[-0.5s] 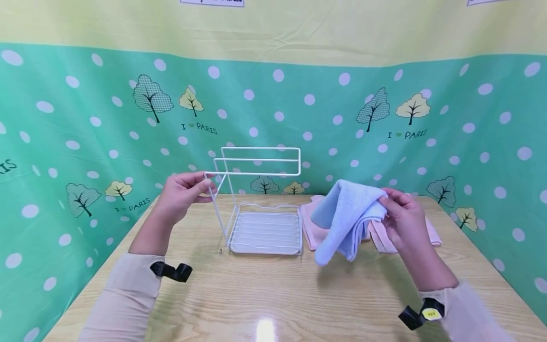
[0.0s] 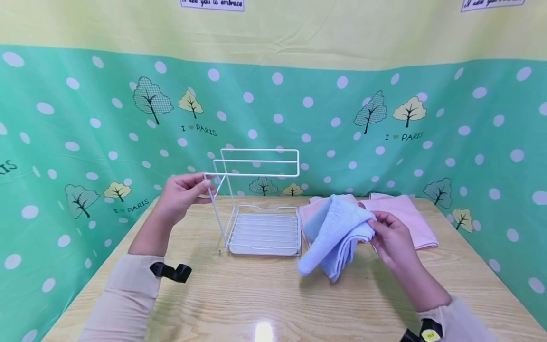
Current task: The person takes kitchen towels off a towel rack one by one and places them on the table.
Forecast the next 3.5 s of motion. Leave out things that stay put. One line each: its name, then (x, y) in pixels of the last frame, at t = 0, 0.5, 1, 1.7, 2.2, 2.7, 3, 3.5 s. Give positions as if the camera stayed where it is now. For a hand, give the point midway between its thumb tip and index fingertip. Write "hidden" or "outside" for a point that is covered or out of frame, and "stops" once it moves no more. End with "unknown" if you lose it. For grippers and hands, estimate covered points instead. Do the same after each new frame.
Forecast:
light blue kitchen towel: (338, 234) (349, 237) (361, 244) (370, 249) (372, 253) stops
right hand: (368, 218) (383, 226) (396, 236) (403, 245) (404, 253) (405, 253) (408, 249) (407, 239)

